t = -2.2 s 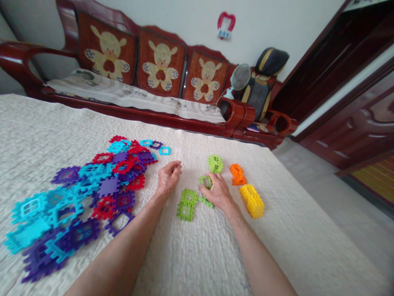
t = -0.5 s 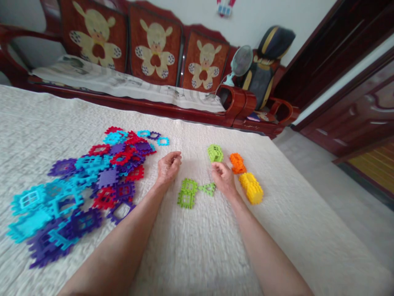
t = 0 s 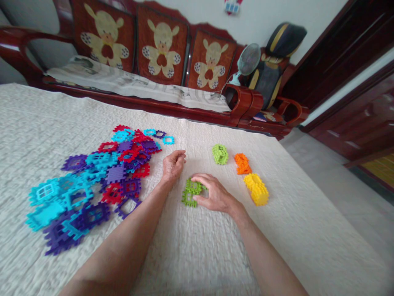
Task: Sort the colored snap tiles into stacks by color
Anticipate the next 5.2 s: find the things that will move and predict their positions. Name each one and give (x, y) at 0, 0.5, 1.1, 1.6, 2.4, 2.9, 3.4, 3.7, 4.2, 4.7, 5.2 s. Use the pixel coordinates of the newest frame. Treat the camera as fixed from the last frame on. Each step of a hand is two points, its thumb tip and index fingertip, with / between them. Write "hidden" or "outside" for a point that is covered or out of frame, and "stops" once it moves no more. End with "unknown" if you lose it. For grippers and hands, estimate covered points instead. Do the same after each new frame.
green square snap tile: (195, 187) (207, 172) (210, 174) (209, 175) (203, 173) (224, 159) stops
green square snap tile: (190, 198) (190, 198) (190, 198) (190, 198) (190, 198) (190, 198) (190, 198) (190, 198) (190, 198) (192, 184) (202, 169)
right hand: (198, 195)/(191, 182) (213, 171)/(207, 165) (211, 173)/(212, 162) (214, 181)/(206, 168) (200, 177)/(202, 165) (221, 165)/(230, 154) (219, 164)/(227, 153) (218, 164)/(228, 153) (197, 191)/(195, 184) (194, 192)/(188, 179) (205, 171)/(204, 161)

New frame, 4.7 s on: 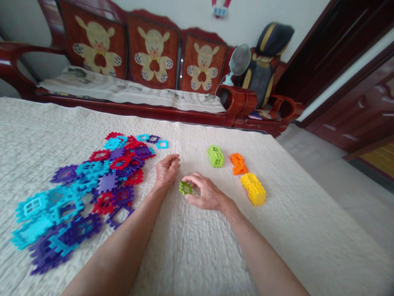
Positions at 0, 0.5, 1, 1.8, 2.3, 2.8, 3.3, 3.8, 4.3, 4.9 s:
green square snap tile: (187, 188) (197, 172) (195, 173) (219, 162) stops
green triangular snap tile: (208, 193) (208, 193) (208, 193) (208, 193) (208, 193) (210, 195) (186, 190) (185, 192) (197, 187) (201, 181)
right hand: (189, 197)/(182, 183) (200, 174)/(199, 163) (191, 177)/(193, 167) (214, 165)/(223, 155) (214, 165)/(223, 155) (209, 194)/(213, 180) (192, 188)/(191, 177) (181, 190)/(187, 175) (187, 190)/(193, 174) (195, 186)/(195, 171)

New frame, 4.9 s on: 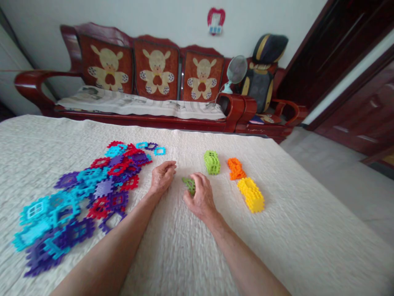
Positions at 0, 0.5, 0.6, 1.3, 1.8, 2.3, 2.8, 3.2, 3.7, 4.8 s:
green triangular snap tile: (190, 185) (194, 186) (193, 187) (193, 188) (215, 170) stops
pile of blue, purple and red snap tiles: (92, 192) (92, 192) (92, 192) (92, 192) (92, 192) (92, 192) (92, 192) (92, 192) (92, 192) (103, 177)
left hand: (176, 166)/(176, 164) (175, 166)/(177, 164) (175, 167)/(177, 164) (175, 166)/(177, 164) (175, 166)/(177, 164) (175, 166)/(177, 164) (175, 166)/(177, 164) (174, 166)/(177, 163) (174, 166)/(178, 162) (162, 151)/(156, 146)
right hand: (190, 191)/(190, 176) (197, 190)/(189, 178) (192, 189)/(190, 177) (188, 190)/(192, 179) (208, 173)/(217, 161) (207, 173)/(216, 162) (196, 181)/(193, 175) (194, 180)/(190, 176) (195, 173)/(192, 175) (188, 174)/(184, 173)

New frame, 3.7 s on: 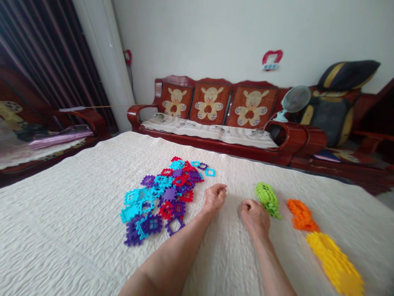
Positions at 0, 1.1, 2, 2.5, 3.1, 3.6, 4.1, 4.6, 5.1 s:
pile of blue, purple and red snap tiles: (162, 197) (164, 184) (163, 201) stops
left hand: (224, 191)/(227, 188) (212, 173)/(205, 166) (190, 176)/(195, 176) (180, 161)/(182, 160) (189, 167)/(181, 161) (183, 168)/(183, 163) (179, 169)/(183, 166) (178, 177)/(182, 173) (187, 169)/(186, 172)
right hand: (247, 205)/(242, 206) (239, 204)/(234, 201) stops

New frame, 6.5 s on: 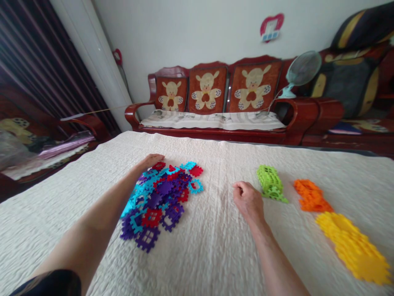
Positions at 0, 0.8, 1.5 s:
left hand: (165, 156)/(165, 159) (138, 173)/(142, 174) (148, 177)/(153, 176)
right hand: (239, 188)/(234, 187) (239, 187)/(234, 186) (234, 208)/(230, 202)

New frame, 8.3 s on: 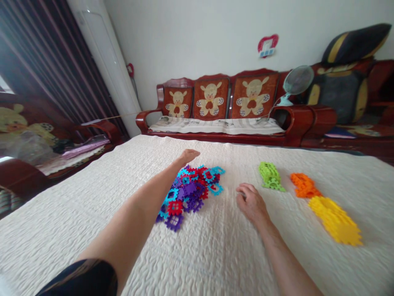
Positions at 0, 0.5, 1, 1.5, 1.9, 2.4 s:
left hand: (199, 154)/(199, 156) (171, 168)/(173, 170) (189, 164)/(191, 168) (171, 170)/(174, 170) (166, 213)/(167, 194) (179, 216)/(174, 188)

